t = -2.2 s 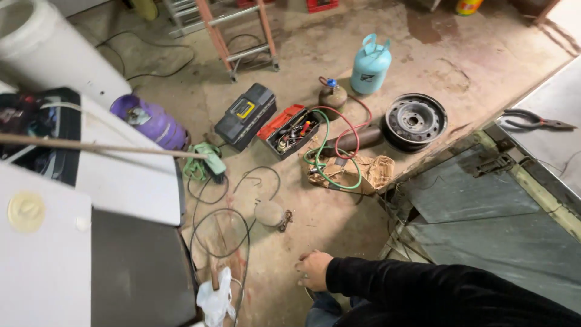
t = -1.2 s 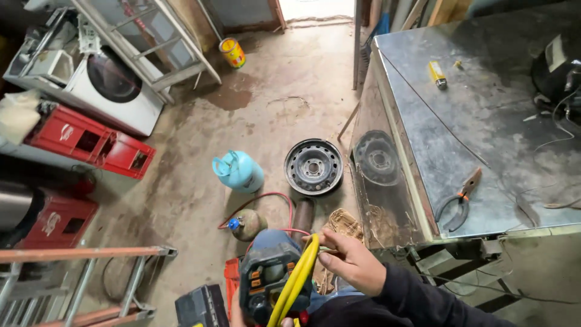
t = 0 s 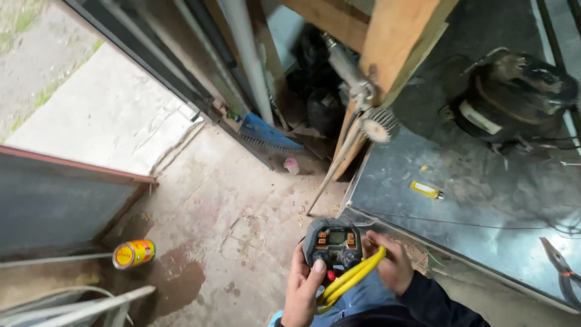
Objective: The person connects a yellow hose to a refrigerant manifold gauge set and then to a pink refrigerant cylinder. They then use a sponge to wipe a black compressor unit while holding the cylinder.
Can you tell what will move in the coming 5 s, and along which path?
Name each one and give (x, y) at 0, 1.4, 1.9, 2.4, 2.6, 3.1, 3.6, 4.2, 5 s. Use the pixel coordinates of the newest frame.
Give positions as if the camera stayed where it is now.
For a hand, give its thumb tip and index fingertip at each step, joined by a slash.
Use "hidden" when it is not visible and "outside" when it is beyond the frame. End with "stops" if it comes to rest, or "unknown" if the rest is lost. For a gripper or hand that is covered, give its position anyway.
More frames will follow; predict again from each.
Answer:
digital manifold gauge: (333, 245) (232, 56) (247, 54) (260, 71) (260, 67) (244, 32) (250, 46) stops
yellow refrigerant hose: (350, 277) (163, 181) (185, 190) (172, 158) (185, 162) (189, 147) (181, 152) (196, 118) (254, 127)
yellow refrigerant hose: (356, 279) (177, 188) (193, 192) (178, 162) (189, 166) (196, 165) (180, 163) (198, 123) (234, 142)
left hand: (320, 263)/(316, 237) (238, 47)/(230, 77) (244, 47)/(246, 72) (253, 74)/(245, 79) (248, 80)/(245, 82) (239, 65)/(242, 62) (223, 93)/(227, 80) (247, 80)/(248, 91) (270, 66)/(286, 69)

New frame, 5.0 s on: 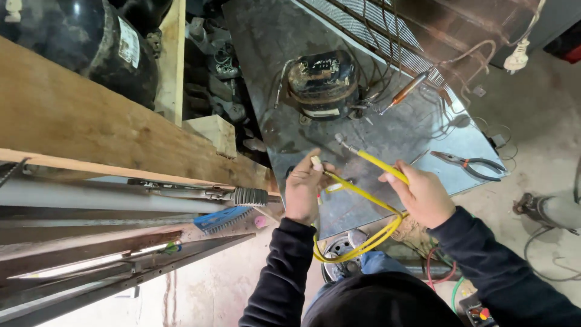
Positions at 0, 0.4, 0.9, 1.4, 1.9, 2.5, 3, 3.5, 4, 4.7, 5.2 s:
yellow refrigerant hose: (377, 203) (357, 215) (360, 219) (352, 222) (355, 220) (357, 220) (356, 217) (359, 217) (356, 222) (356, 216) (354, 216)
yellow refrigerant hose: (389, 230) (403, 231) (402, 235) stops
left hand: (318, 163)/(322, 149) (276, 137)/(281, 134) (275, 131)/(277, 131) (269, 127)/(274, 129) (275, 125)/(279, 129) (274, 125)/(281, 132) (282, 120)/(283, 130) (287, 121)/(279, 130) (282, 122)/(276, 132) (284, 115)/(275, 122) (286, 116)/(276, 124)
right hand: (391, 178)/(391, 168) (401, 180)/(407, 167) (400, 186)/(407, 174) (399, 187)/(405, 176) (399, 189)/(404, 178) (401, 195)/(405, 183) stops

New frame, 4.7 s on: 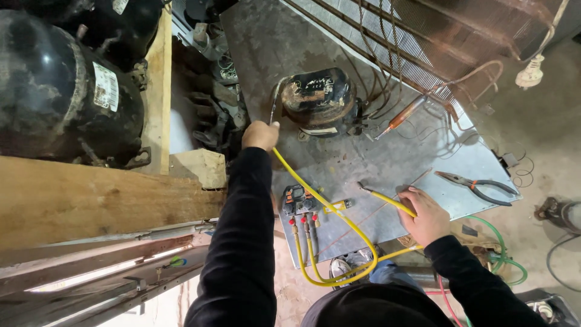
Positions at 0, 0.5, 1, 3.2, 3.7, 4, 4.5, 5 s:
yellow refrigerant hose: (351, 225) (351, 225) (351, 228) hidden hidden outside stops
yellow refrigerant hose: (397, 253) (399, 254) (399, 255) hidden hidden hidden outside (463, 325)
pink refrigerant cylinder: hidden hidden hidden (292, 217) (308, 234) (339, 268) (374, 279) (395, 266)
left hand: (274, 127)/(266, 134) (276, 129)/(266, 136) (273, 131)/(265, 133) (314, 228)/(286, 226) (320, 238)/(297, 231) (323, 269)/(315, 261) (392, 295)/(357, 250) (410, 284)/(393, 239)

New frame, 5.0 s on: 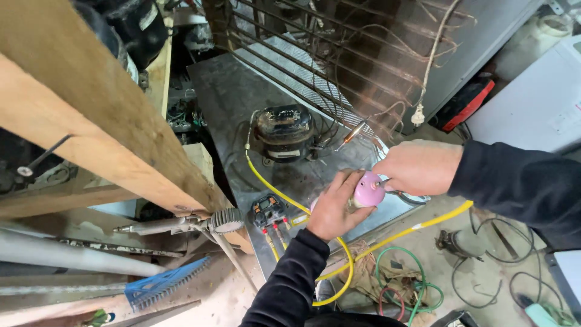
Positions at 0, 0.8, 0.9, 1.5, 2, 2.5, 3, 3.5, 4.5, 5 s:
yellow refrigerant hose: (413, 228) (410, 233) (409, 233) (412, 241) (419, 237) (416, 233) (411, 239) (418, 245) (419, 257) (406, 256)
pink refrigerant cylinder: (365, 191) (362, 196) (362, 196) (366, 192) (365, 193) (367, 194) (367, 191) (362, 191) (351, 216) (350, 209)
left hand: (374, 210)/(363, 171) (371, 214)/(364, 175) (371, 214)/(364, 175) (375, 210)/(363, 169) (375, 212)/(361, 170) (377, 210)/(363, 171) (378, 208)/(363, 169) (372, 209)/(357, 168) (352, 199)/(352, 184) (350, 199)/(351, 183)
right hand: (390, 194)/(380, 183) (383, 192)/(380, 180) (382, 194)/(383, 183) (383, 185)/(371, 170) (388, 191)/(370, 177) (397, 189)/(364, 174) (390, 192)/(376, 169) (396, 183)/(399, 163) (365, 187)/(384, 199) (364, 185)/(364, 169)

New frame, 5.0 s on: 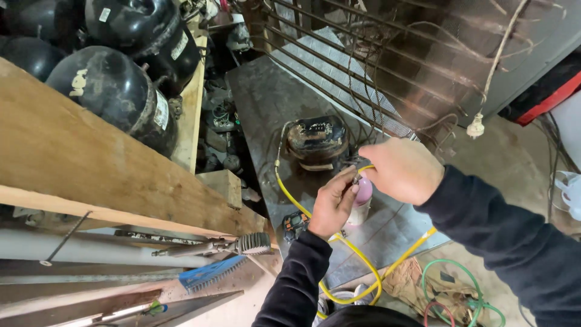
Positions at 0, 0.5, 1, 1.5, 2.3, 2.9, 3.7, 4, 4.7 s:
yellow refrigerant hose: (424, 237) (415, 246) (415, 247) (413, 250) (413, 250) (410, 246) (410, 238) (414, 234) (424, 196)
pink refrigerant cylinder: (360, 198) (362, 191) (364, 192) (362, 195) (366, 193) (364, 193) (361, 189) (353, 180) (353, 180)
left hand: (359, 188)/(356, 171) (358, 185)/(353, 171) (355, 186)/(351, 175) (352, 190)/(353, 174) (352, 191)/(351, 177) (350, 191)/(347, 181) (347, 187)/(345, 178) (305, 228)/(303, 223) (298, 226)/(283, 230)
right hand: (365, 173)/(365, 156) (363, 167)/(363, 162) (365, 169)/(363, 160) (362, 171)/(362, 166) (360, 174)/(359, 164) (359, 174)/(358, 164) (364, 163)/(364, 162) (368, 166)/(369, 158) (341, 224)/(338, 211)

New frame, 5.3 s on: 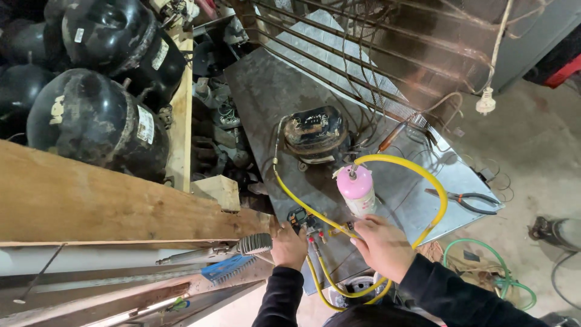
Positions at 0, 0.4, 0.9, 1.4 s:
digital manifold gauge: (303, 222) (300, 219) (297, 209) (292, 202)
left hand: (305, 228)/(286, 225) (304, 231)/(287, 224) (302, 219)/(286, 215) (291, 204)/(279, 209)
right hand: (353, 242)/(356, 231) (343, 246)/(343, 227) (347, 245)/(351, 231) (364, 263)/(368, 253)

